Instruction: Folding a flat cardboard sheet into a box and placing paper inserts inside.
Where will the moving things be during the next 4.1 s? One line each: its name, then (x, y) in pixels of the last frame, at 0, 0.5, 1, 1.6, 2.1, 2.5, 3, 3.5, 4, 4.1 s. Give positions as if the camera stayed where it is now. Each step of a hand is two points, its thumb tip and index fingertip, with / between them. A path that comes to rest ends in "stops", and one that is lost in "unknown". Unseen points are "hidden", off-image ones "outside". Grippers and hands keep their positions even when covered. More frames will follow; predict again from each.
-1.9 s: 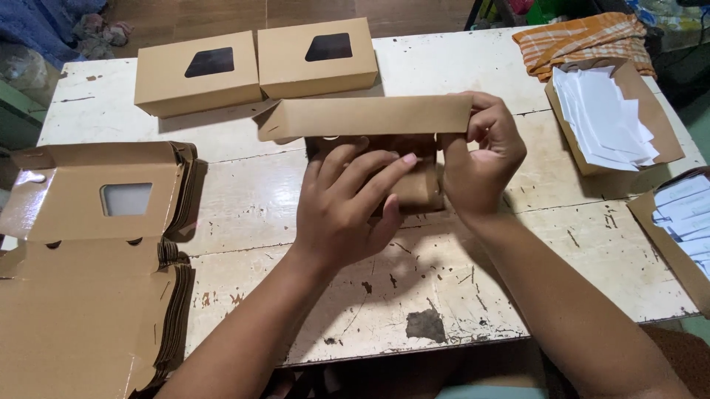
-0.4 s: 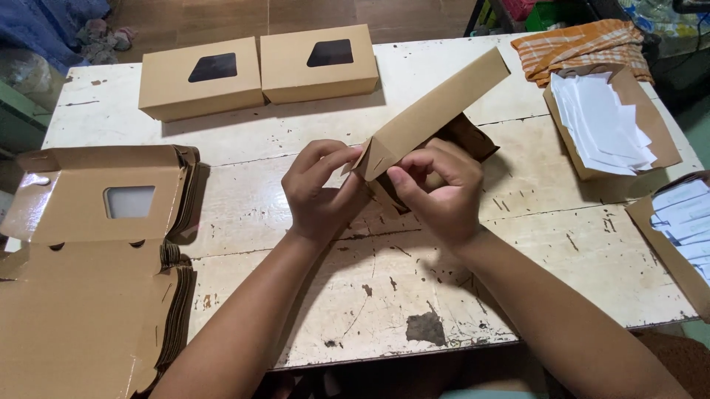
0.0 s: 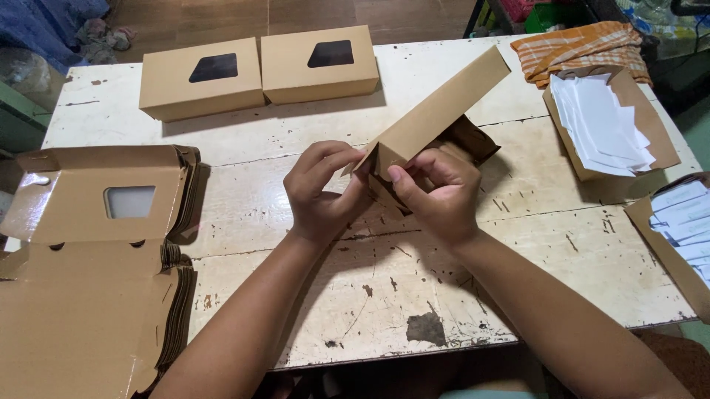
left hand: (367, 161)/(363, 153) (372, 168)/(364, 166) (372, 166)/(363, 163) (370, 164)/(363, 161) (369, 163)/(362, 161) (373, 166)/(364, 163) (372, 169)/(368, 163) (384, 170)/(379, 162) stops
right hand: (389, 171)/(400, 176) (392, 162)/(393, 168) (384, 166)/(387, 179) (388, 167)/(389, 169) (386, 165)/(385, 168) (384, 165)/(383, 170) (391, 163)/(393, 161) (390, 159)/(391, 165) (391, 175)/(397, 172) (385, 172)/(391, 175)

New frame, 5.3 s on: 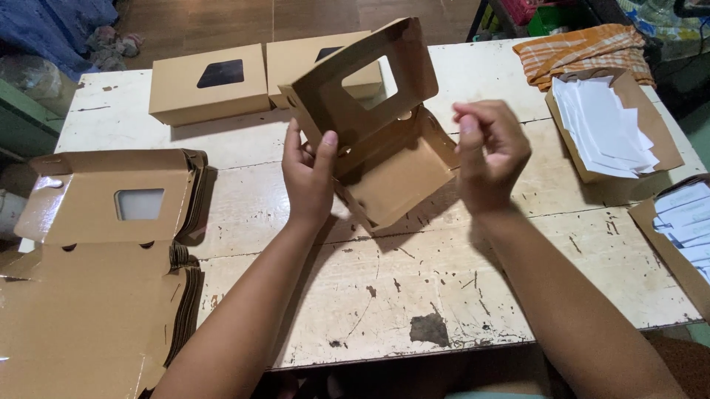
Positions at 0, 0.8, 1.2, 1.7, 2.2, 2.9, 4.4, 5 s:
brown cardboard box with window: (375, 133) (388, 153) (391, 155) (389, 155) (387, 158) (350, 152) (372, 160) (390, 151)
large white paper sheet: hidden hidden hidden hidden hidden hidden (634, 29) (372, 205)
left hand: (326, 148)/(308, 122) (343, 150)/(314, 97) (351, 168)/(347, 127) (346, 167)/(339, 122) (340, 161)/(342, 129) (313, 153)/(311, 145) (324, 153)/(324, 144) (332, 156)/(335, 136)
right hand: (465, 115)/(456, 108) (415, 163)/(412, 141) (417, 160)/(411, 137) (404, 152)/(416, 131) (436, 129)/(459, 77) (670, 80)/(655, 93) (698, 82)/(704, 81) (406, 215)/(414, 214)

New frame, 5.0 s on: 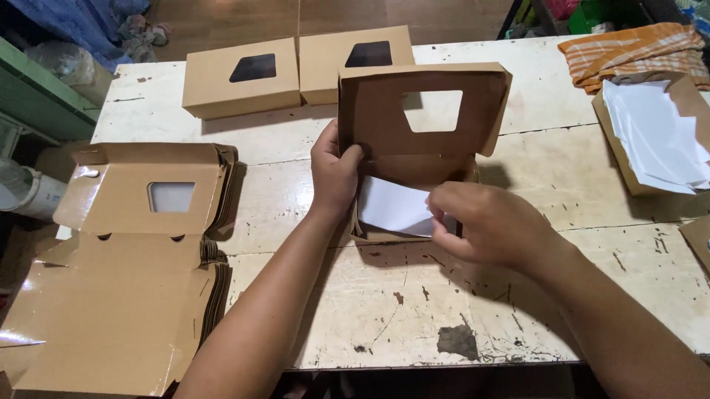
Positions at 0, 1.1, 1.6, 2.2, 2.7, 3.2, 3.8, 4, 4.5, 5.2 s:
brown cardboard box with window: (419, 153) (422, 152) (380, 153) (350, 151) (353, 151) (392, 146) (403, 140) (412, 145) (417, 167) (443, 150)
large white paper sheet: (396, 206) (411, 198) (406, 200) (406, 200) (406, 200) (406, 200) (406, 200) (406, 200) (406, 200) hidden
small white paper slip: hidden hidden hidden outside outside outside (396, 202) (418, 186) (418, 186) hidden
left hand: (359, 155)/(364, 135) (362, 159)/(367, 127) (345, 154)/(341, 130) (304, 142)/(310, 152) (315, 147)/(310, 160) (355, 148)/(345, 138) (359, 152)/(358, 132) (363, 150)/(359, 133) (368, 141)/(368, 122) (423, 196)/(391, 109)
right hand: (434, 221)/(443, 220) (380, 246)/(403, 236) (702, 208)/(701, 222) outside outside outside (402, 196)/(410, 188) (464, 154)/(501, 177) (470, 234)/(485, 116) (486, 192)/(486, 107)

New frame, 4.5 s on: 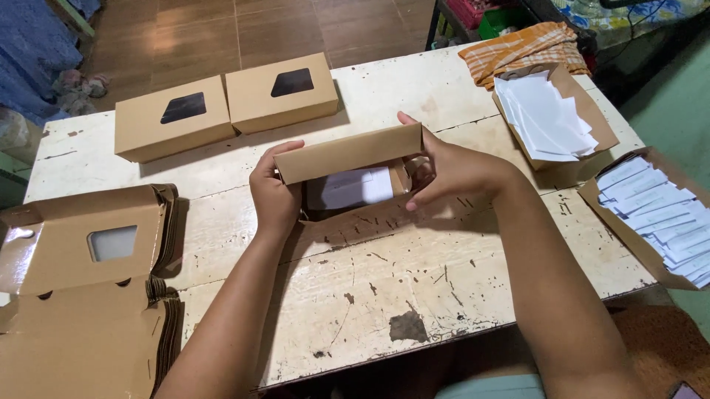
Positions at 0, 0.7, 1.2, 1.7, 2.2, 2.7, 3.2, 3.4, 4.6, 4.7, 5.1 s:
brown cardboard box with window: (353, 175) (371, 157) (365, 159) (389, 162) (399, 166) (399, 168) (402, 169) (401, 170) (388, 169) (385, 168) (373, 180)
left hand: (304, 159)/(301, 142) (360, 200)/(318, 127) (350, 208)/(337, 153) (339, 197)/(327, 144) (340, 195)/(333, 142) (342, 200)/(337, 145) (324, 203)/(341, 149) (318, 199)/(338, 149) (347, 194)/(342, 157) (345, 191)/(337, 155) (335, 197)/(315, 137)
right hand: (408, 226)/(404, 122) (414, 187)/(401, 114) (397, 196)/(410, 132) (379, 205)/(362, 154) (383, 206)/(367, 159) (381, 211)/(363, 161) (356, 213)/(357, 157) (356, 214)/(357, 158) (349, 225)/(341, 170) (350, 209)/(344, 165) (389, 153)/(407, 125)

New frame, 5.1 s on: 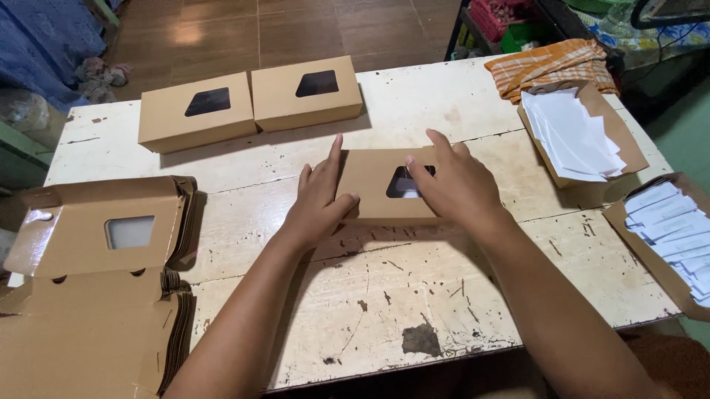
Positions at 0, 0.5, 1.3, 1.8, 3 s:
brown cardboard box with window: (394, 186) (376, 178) (377, 205) (387, 212) (405, 77)
left hand: (355, 201)/(339, 139) (337, 177)/(320, 149) (334, 184)/(343, 166) (308, 160)/(326, 159) (322, 169)/(337, 168)
right hand: (412, 161)/(431, 134) (398, 152)/(414, 125) (369, 229)/(366, 160) (391, 264)/(360, 180) (418, 112)/(387, 50)

